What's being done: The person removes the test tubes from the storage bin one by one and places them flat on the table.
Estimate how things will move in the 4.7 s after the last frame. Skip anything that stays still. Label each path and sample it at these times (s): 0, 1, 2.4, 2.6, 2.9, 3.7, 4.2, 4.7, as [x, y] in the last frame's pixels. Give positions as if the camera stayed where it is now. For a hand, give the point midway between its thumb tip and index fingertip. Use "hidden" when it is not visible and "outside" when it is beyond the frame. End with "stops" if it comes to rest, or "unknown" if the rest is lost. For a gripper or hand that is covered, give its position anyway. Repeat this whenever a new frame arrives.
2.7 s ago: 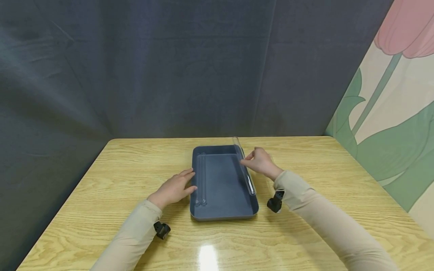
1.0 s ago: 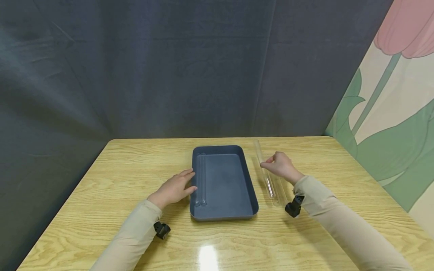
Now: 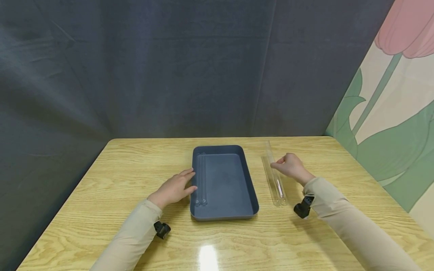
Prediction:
clear glass test tube: [275, 170] [282, 173] [283, 177] stops
right hand: [279, 167] [290, 171] [291, 175] [291, 175] [291, 176] [290, 177] [290, 176] [285, 168]

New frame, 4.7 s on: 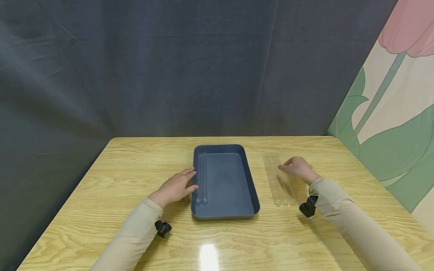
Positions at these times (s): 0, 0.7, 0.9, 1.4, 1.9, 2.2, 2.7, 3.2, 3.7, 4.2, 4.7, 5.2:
right hand: [287, 168] [277, 162] [273, 162] [265, 160] [255, 159] [249, 157] [241, 157] [233, 159] [228, 160] [223, 163] [218, 167] [213, 171]

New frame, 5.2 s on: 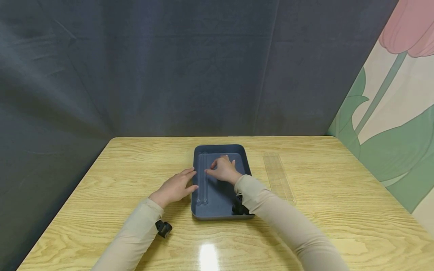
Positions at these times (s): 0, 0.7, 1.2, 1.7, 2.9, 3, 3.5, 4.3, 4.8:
clear glass test tube: [205, 178] [205, 178] [205, 178] [205, 178] [210, 175] [211, 175] [211, 174] [214, 171] [216, 169]

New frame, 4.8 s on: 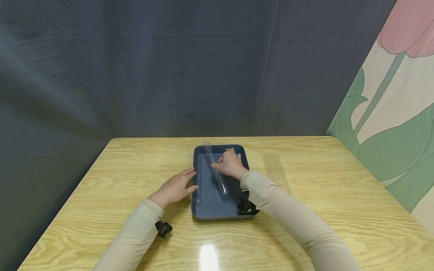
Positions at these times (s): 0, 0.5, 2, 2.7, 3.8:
clear glass test tube: [216, 169] [219, 167] [229, 164] [235, 164] [244, 165]
right hand: [220, 168] [223, 166] [234, 164] [242, 164] [250, 164]

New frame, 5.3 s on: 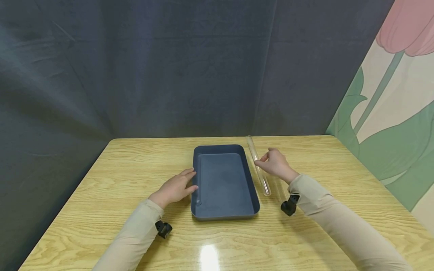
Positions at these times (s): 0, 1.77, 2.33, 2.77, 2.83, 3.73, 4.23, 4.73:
clear glass test tube: [258, 166] [274, 169] [279, 170] [283, 171] [283, 171] [289, 174] [290, 176] [291, 177]
right hand: [264, 164] [279, 167] [284, 168] [288, 170] [288, 170] [296, 173] [298, 173] [299, 175]

